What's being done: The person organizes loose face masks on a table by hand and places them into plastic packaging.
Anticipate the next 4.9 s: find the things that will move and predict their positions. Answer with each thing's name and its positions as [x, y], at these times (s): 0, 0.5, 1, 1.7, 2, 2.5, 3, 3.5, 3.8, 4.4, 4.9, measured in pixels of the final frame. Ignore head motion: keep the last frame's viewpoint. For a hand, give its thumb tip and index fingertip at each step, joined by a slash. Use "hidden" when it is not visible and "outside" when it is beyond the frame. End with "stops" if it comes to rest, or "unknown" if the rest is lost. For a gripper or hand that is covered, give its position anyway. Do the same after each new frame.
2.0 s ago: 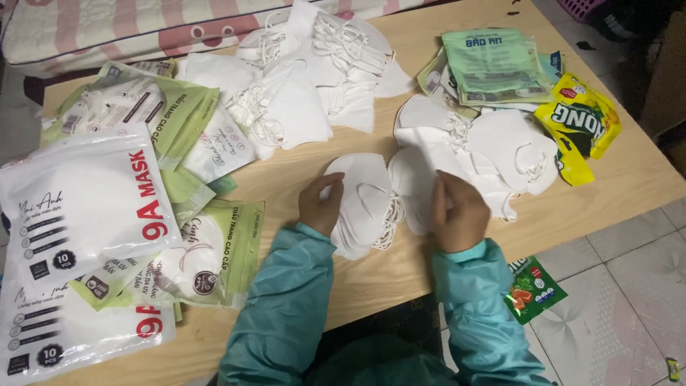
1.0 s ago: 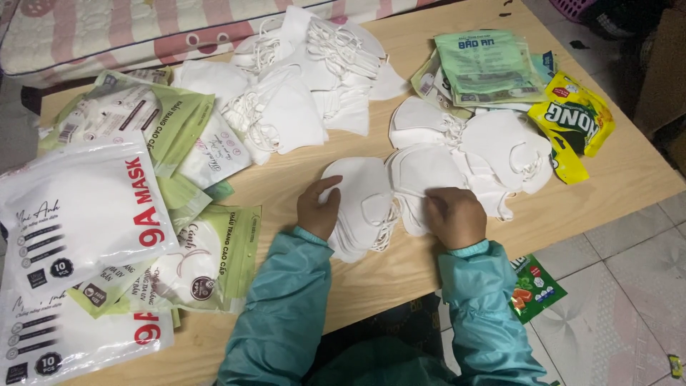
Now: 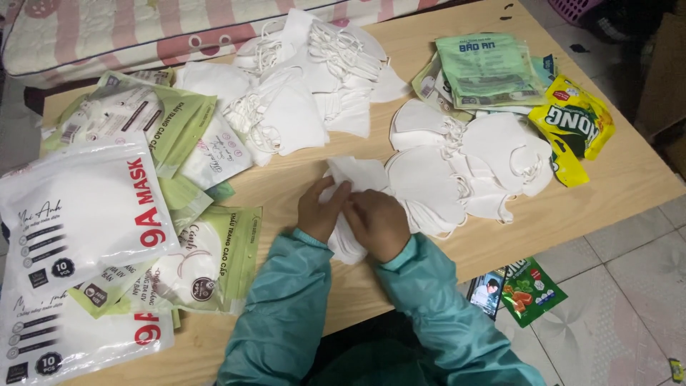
white folded face mask: [424, 182] [421, 177] [426, 169] [352, 191] [355, 189] hidden hidden hidden hidden hidden hidden
white folded face mask: hidden hidden hidden [419, 174] [425, 172] [354, 184] [359, 194] [359, 194] hidden hidden hidden
white folded face mask: hidden hidden hidden hidden hidden [422, 186] [421, 177] [434, 166] [354, 184] [357, 191] hidden
white folded face mask: hidden hidden hidden hidden hidden hidden hidden hidden [425, 186] [421, 178] [360, 183]
left hand: [352, 181]/[336, 177] [334, 172]/[323, 170] [329, 189]/[328, 165] [329, 181]/[323, 172] [331, 185]/[327, 181] [336, 179]/[307, 159] [336, 189]/[338, 173] [339, 187]/[340, 176] [342, 184]/[338, 177] [336, 190]/[337, 174] [340, 184]/[336, 180]
right hand: [346, 208]/[347, 200] [418, 209]/[422, 191] [442, 183]/[441, 178] [409, 206]/[416, 187] [432, 194]/[433, 188] [356, 213]/[352, 201] [412, 206]/[418, 194] [430, 183]/[431, 180] [352, 213]/[349, 207] [417, 201]/[417, 194] [369, 207]/[365, 197]

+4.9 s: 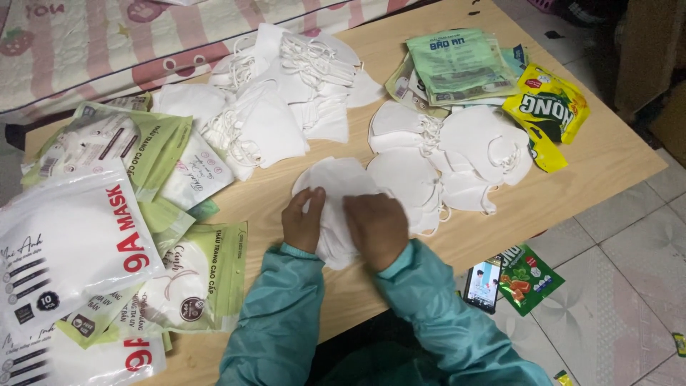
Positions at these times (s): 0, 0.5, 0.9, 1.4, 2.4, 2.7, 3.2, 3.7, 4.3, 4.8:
white folded face mask: [405, 182] [405, 182] [401, 176] [339, 190] [341, 199] hidden hidden hidden hidden hidden
white folded face mask: hidden hidden hidden [408, 186] [387, 176] [335, 191] [342, 197] [342, 197] hidden hidden
white folded face mask: hidden hidden hidden hidden hidden [405, 187] [400, 177] [395, 145] [346, 194] [345, 192]
white folded face mask: hidden hidden hidden hidden hidden hidden hidden hidden [402, 180] [425, 167]
right hand: [348, 211]/[344, 202] [391, 209]/[396, 192] [403, 201]/[407, 195] [350, 214]/[350, 209] [399, 186]/[399, 174] [335, 222]/[335, 209] [392, 209]/[397, 195] [403, 180]/[402, 173] [399, 208]/[404, 189] [441, 186]/[444, 179]

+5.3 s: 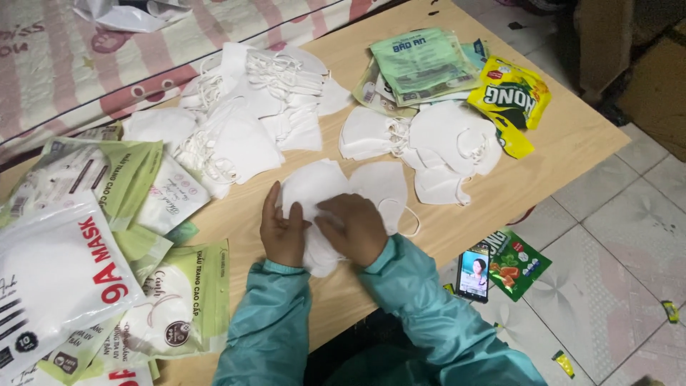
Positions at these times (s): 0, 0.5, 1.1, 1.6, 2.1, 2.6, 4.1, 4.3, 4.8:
stack of white face masks: [316, 219] [316, 219] [316, 219] [331, 203] [358, 184] [378, 172] [385, 171] stops
small bundle of white face masks: hidden hidden hidden [254, 197] [250, 200] [302, 211] [308, 209] [308, 212] [314, 216]
white folded face mask: [381, 191] [377, 188] [339, 192] hidden hidden hidden hidden hidden hidden
left hand: [295, 204]/[273, 183] [293, 211]/[284, 192] [289, 202]/[292, 195] [230, 204]/[239, 191] [224, 208]/[226, 199] [269, 202]/[262, 195] [284, 205]/[275, 193] [289, 206]/[286, 200] [294, 208]/[294, 201]
right hand: [321, 220]/[316, 205] [372, 214]/[375, 201] [322, 223]/[322, 211] [298, 242]/[302, 223] [353, 210]/[338, 178] [359, 199]/[368, 176] [331, 180]/[332, 173] [331, 180]/[332, 173] [324, 183]/[328, 173]

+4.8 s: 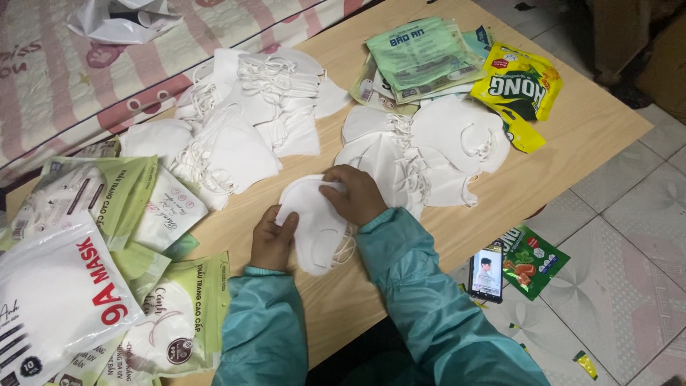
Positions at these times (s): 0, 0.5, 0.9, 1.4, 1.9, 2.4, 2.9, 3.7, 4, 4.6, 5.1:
small bundle of white face masks: [313, 222] [281, 209] [262, 208] [254, 215] [285, 218] [253, 216] [251, 215] [303, 230] [286, 223] stops
white folded face mask: hidden [316, 224] [308, 221] [311, 198] [309, 203] [252, 214] [251, 213] hidden hidden hidden hidden
white folded face mask: hidden hidden hidden hidden hidden [316, 207] [316, 167] [303, 226] [286, 221] stops
white folded face mask: hidden hidden hidden hidden hidden hidden hidden [363, 175] [360, 173] [331, 196] [341, 194]
left hand: [293, 215]/[293, 208] [256, 212]/[253, 208] [241, 213]/[237, 211] [234, 221]/[229, 209] [272, 206]/[271, 198] [236, 215]/[214, 202] [227, 216]/[224, 208] [290, 216]/[288, 209] [268, 216]/[234, 195] [243, 210]/[267, 204] [275, 214]/[268, 203]
right hand: [321, 188]/[325, 178] [325, 180]/[324, 172] [316, 208]/[321, 186] [328, 173]/[332, 167] [339, 165]/[340, 156] [324, 201]/[331, 174] [331, 170]/[338, 164] [315, 201]/[318, 190] [350, 171]/[376, 137] [324, 183]/[327, 183] [348, 181]/[360, 179]

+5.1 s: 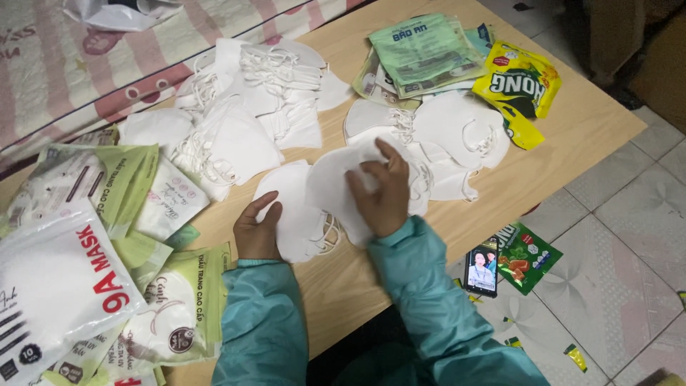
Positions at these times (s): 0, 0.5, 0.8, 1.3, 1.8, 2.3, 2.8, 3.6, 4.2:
small bundle of white face masks: [292, 211] [289, 208] [297, 213] [277, 205] [300, 213] [303, 216] [298, 221] [291, 215] [307, 220]
white folded face mask: [345, 184] [358, 119] [298, 208] [277, 203] hidden hidden hidden hidden hidden
white folded face mask: hidden hidden [379, 168] [358, 180] [312, 204] [312, 198] [320, 190] [291, 210] hidden
white folded face mask: hidden hidden hidden hidden [394, 166] [394, 166] [394, 166] [375, 164] [324, 181]
left hand: [277, 204]/[271, 193] [262, 196]/[263, 193] [279, 197]/[276, 195] [256, 203]/[250, 193] [255, 197]/[272, 197] [282, 206]/[281, 210] [269, 205]/[271, 207] [271, 208]/[268, 198] [267, 207]/[287, 202]
right hand: [353, 172]/[365, 169] [399, 111]/[406, 107] [317, 197]/[323, 177] [363, 176]/[367, 157] [338, 181]/[337, 174] [346, 179]/[345, 179] [358, 174]/[356, 171] [390, 178]/[403, 154] [331, 193]/[331, 182]

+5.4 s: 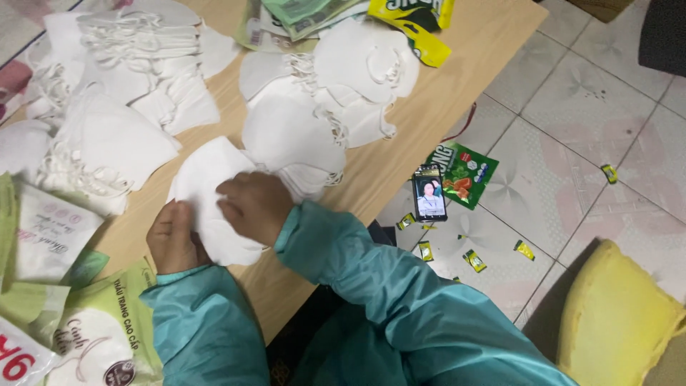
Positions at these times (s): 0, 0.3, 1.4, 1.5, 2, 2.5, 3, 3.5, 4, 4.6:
small bundle of white face masks: [218, 206] [221, 206] [216, 211] [214, 210] [215, 209] [216, 206] [214, 225] [176, 202] [176, 216] [183, 212]
white folded face mask: [289, 129] [282, 130] [217, 198] [213, 199] [218, 199] hidden hidden hidden hidden hidden
white folded face mask: hidden hidden [288, 134] [288, 134] [282, 130] [214, 192] hidden hidden hidden hidden
left hand: [186, 204]/[186, 199] [191, 205]/[163, 186] [188, 205]/[182, 202] [181, 208]/[174, 202] [184, 210]/[161, 194] [191, 206]/[184, 197] [184, 214]/[182, 205] [101, 252]/[120, 201] [126, 248]/[145, 219] [155, 246]/[148, 206]
right hand: [222, 202]/[217, 191] [280, 179]/[271, 149] [211, 231]/[208, 215] [236, 194]/[231, 181] [287, 151]/[291, 158] [203, 233]/[216, 224] [217, 212]/[197, 158] [219, 217]/[221, 186] [214, 227]/[208, 189] [206, 226]/[207, 158]

